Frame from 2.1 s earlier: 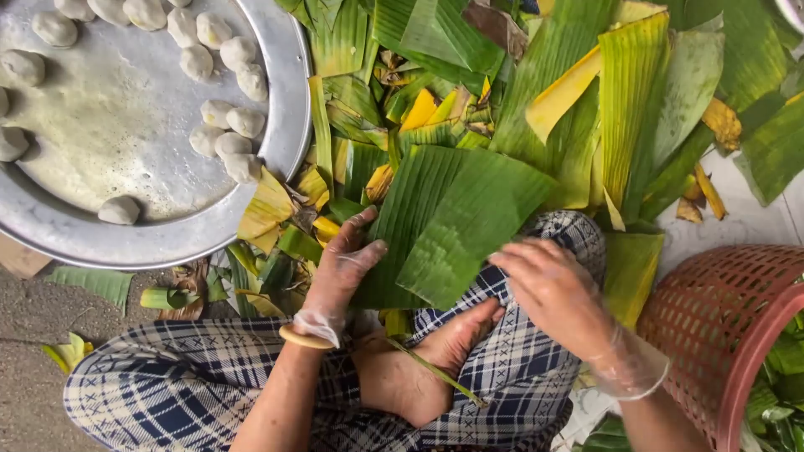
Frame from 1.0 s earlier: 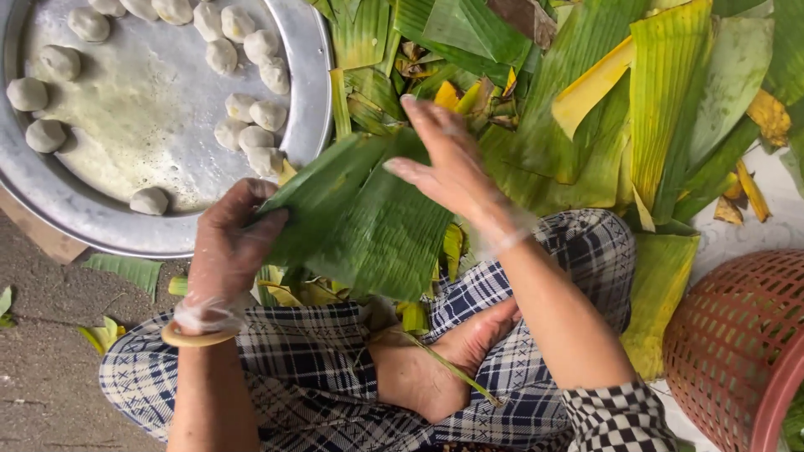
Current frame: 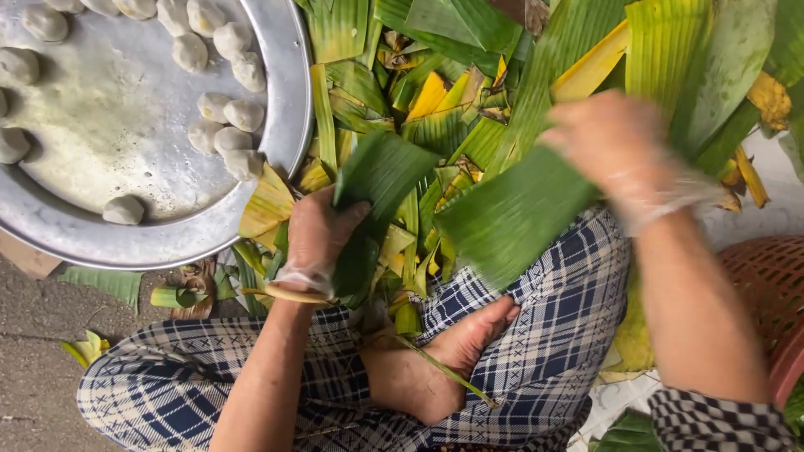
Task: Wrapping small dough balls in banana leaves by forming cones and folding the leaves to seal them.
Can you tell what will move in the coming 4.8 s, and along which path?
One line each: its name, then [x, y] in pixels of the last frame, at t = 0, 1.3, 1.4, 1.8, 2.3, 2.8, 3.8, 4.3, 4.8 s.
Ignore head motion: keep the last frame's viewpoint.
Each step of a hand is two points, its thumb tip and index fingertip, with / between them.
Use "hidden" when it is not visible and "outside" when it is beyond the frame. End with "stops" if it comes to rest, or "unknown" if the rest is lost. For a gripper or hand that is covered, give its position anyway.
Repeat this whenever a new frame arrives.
green banana leaf piece: [515, 213] [374, 208] [380, 217] [455, 287] [476, 346] [458, 393] [433, 328] stops
dark green banana leaf piece: [374, 195] [429, 109] [417, 119] [511, 201] hidden hidden hidden hidden hidden
blue-handled scissors: hidden hidden hidden [585, 317] [598, 345] [573, 356] [579, 347] stops
long yellow-green banana leaf: hidden hidden hidden hidden hidden hidden [478, 73] [503, 97] [424, 96]
left hand: [368, 212]/[355, 201] [354, 211]/[360, 203] [361, 219]/[367, 213] [426, 270]/[438, 255] [462, 324]/[472, 320] [460, 351]/[479, 335] [411, 171]/[412, 127] [449, 168]/[444, 144] [397, 178]/[391, 153]
right hand: [542, 143]/[544, 133] [629, 299]/[634, 282] [616, 313]/[622, 289] [578, 393]/[597, 304] [598, 409]/[599, 351] [575, 405]/[590, 373] [517, 159]/[517, 125] [565, 182]/[554, 154] [602, 215]/[591, 184]

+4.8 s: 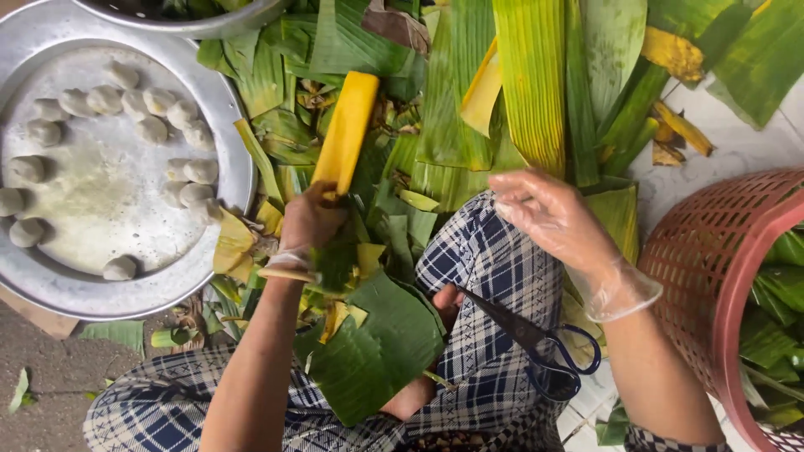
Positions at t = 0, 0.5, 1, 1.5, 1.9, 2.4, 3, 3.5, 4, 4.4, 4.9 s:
yellow banana leaf with folded edges: hidden [403, 33] [445, 136] [432, 129] [429, 123] [423, 114] [507, 54] [517, 54] stops
wide yellow banana leaf: hidden hidden [359, 139] [351, 140] [339, 135] [357, 133] [297, 132] [323, 124] [378, 129] [353, 107] [345, 114]
long yellow-green banana leaf: [344, 136] [457, 177] [312, 140] stops
left hand: [338, 211]/[332, 190] [359, 121]/[394, 100] [316, 185]/[327, 169] [344, 166]/[355, 179] [354, 195]/[348, 187] [368, 170]/[315, 136] [373, 192]/[329, 153] [293, 172]/[300, 150] [317, 189]/[278, 145] [310, 176]/[304, 178] [270, 271]/[274, 261]
right hand: [508, 207]/[489, 181] [534, 159]/[538, 147] [497, 138]/[514, 88] [408, 207]/[414, 183] [408, 205]/[417, 184] [456, 131]/[444, 133] [535, 93]/[593, 15] [320, 204]/[366, 105] [433, 170]/[417, 97] [469, 135]/[463, 55] [411, 222]/[413, 193]

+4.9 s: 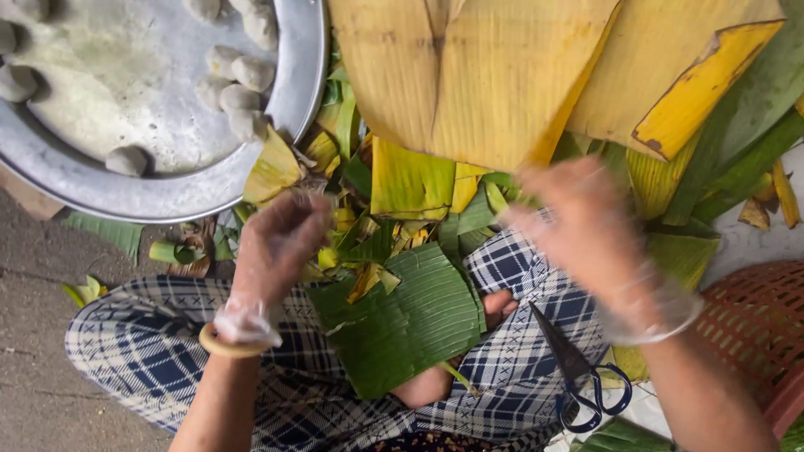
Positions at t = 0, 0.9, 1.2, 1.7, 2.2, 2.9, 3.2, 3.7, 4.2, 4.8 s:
green banana leaf piece: [400, 320] [379, 241] [383, 229] [342, 224] [360, 238] [337, 233] [307, 228] outside [100, 171] [141, 167]
white dough ball: [126, 161] [126, 161] [126, 161] [126, 161] [126, 161] [126, 161] [126, 161] [126, 161] [108, 97] [112, 92]
left hand: [335, 221]/[335, 207] [298, 272]/[308, 252] [319, 276]/[329, 238] [255, 233]/[288, 168] [308, 238]/[319, 188] [246, 266]/[254, 166] [242, 224]/[236, 172] outside [29, 180]/[2, 164] [83, 183]/[50, 159]
right hand: [506, 216]/[519, 185] [420, 260]/[464, 157] [404, 253]/[400, 244] [404, 243]/[335, 197] [393, 231]/[353, 226] [352, 215]/[332, 211] [303, 205]/[295, 195] [192, 125]/[151, 107] [130, 106]/[90, 83] [119, 101]/[99, 96]

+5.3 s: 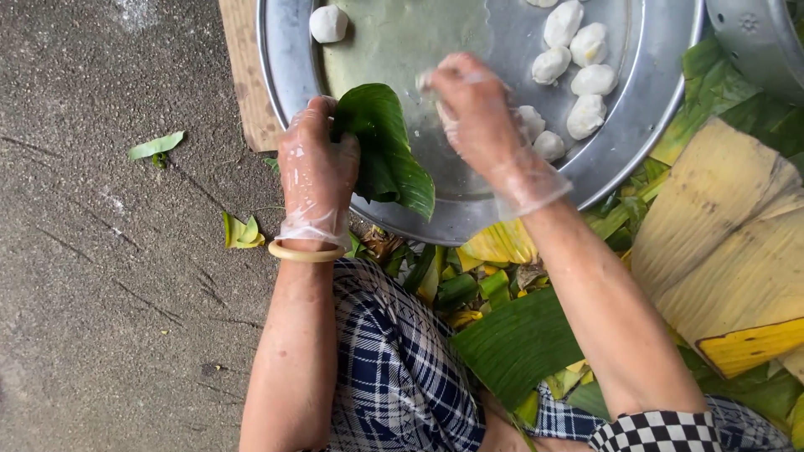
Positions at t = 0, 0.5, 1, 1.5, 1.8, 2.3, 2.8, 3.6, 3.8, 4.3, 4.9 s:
green banana leaf piece: [383, 148] [383, 149] [384, 155] [472, 234] [596, 366] outside outside [580, 402] [543, 375] [698, 333] [648, 258]
wide yellow banana leaf: [726, 251] [726, 251] [726, 251] [726, 251] [726, 251] [726, 251] [726, 251] [726, 251] [726, 251] [726, 251] [729, 271]
white dough ball: [427, 83] [460, 97] [416, 121] [462, 215] [592, 345] hidden hidden hidden hidden hidden hidden
left hand: [343, 143]/[337, 109] [341, 149]/[339, 117] [347, 154]/[343, 119] [436, 236]/[445, 192] outside/[588, 350] outside outside [565, 428]/[578, 413] [547, 380]/[535, 378] [651, 340]/[629, 281] [638, 276]/[635, 283]
right hand: [445, 99]/[428, 89] [456, 111]/[451, 69] [410, 122]/[400, 100] [528, 275]/[521, 183] [556, 380]/[591, 307] outside/[635, 416] outside [572, 397]/[580, 389] [553, 408]/[555, 376] [667, 341]/[681, 319] [675, 257]/[682, 252]

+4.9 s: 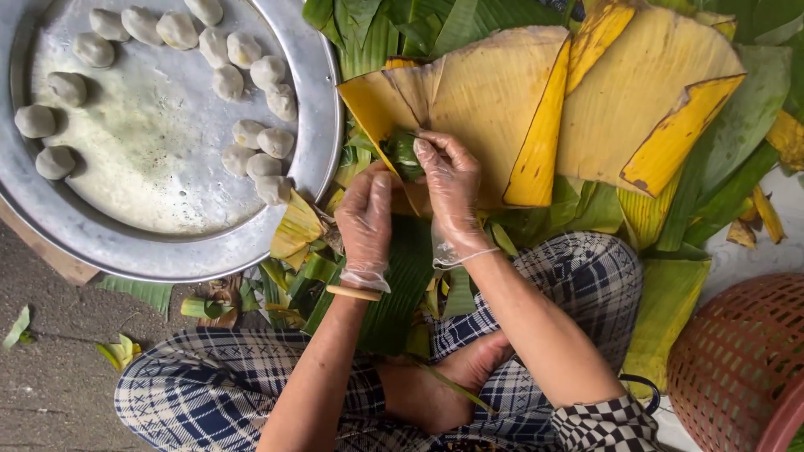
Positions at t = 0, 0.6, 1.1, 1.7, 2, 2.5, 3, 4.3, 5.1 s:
green banana leaf piece: [403, 153] [398, 186] [394, 210] hidden hidden hidden hidden hidden hidden
wide yellow banana leaf: [471, 116] [443, 148] [421, 150] [429, 156] [426, 152] [427, 154] [425, 166] [344, 209] [345, 240]
left hand: [384, 177]/[396, 181] [399, 186]/[370, 165] [379, 193]/[376, 192] [408, 197]/[395, 190] [402, 196]/[392, 194] [393, 193]/[394, 186] [438, 191]/[390, 177] [357, 228]/[328, 198] [357, 235]/[351, 202]
right hand: [416, 139]/[422, 130] [399, 196]/[391, 178] [393, 232]/[387, 195] [403, 227]/[395, 205] [402, 227]/[400, 210] [414, 230]/[410, 203] [436, 198]/[437, 181] [474, 198]/[487, 137] [417, 265]/[417, 248]

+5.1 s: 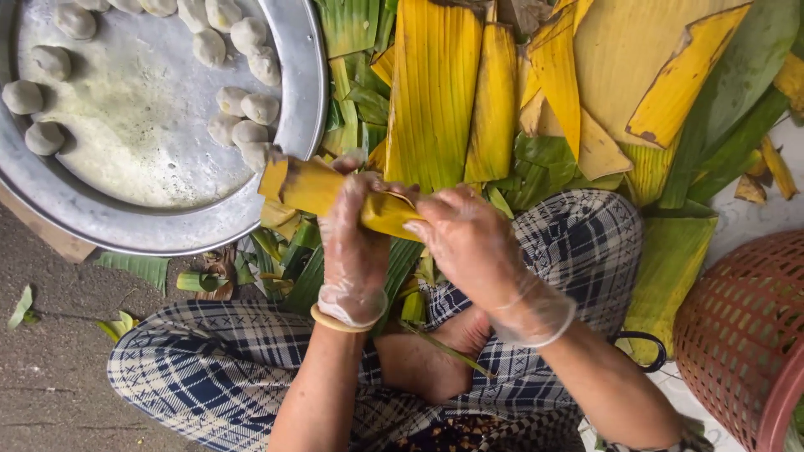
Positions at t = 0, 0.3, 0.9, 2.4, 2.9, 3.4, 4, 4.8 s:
blue-handled scissors: [634, 352] [634, 352] [634, 352] [554, 362] [590, 350] [594, 351] [679, 290] [679, 290]
wide yellow banana leaf: [345, 198] [323, 192] [401, 219] [507, 385] [507, 291] [515, 310] [496, 302] [473, 267]
left hand: [354, 185]/[349, 158] [338, 166]/[348, 165] [411, 254]/[404, 200] [500, 406]/[513, 356] [493, 344]/[496, 310] [505, 351]/[495, 325] [517, 334]/[489, 313] [470, 257]/[455, 209]
right hand: [416, 221]/[416, 205] [408, 236]/[395, 204] [441, 265]/[444, 239] [539, 421]/[552, 355] [585, 436]/[580, 332] [578, 396]/[587, 378] [516, 307]/[516, 299] [477, 288]/[491, 219]

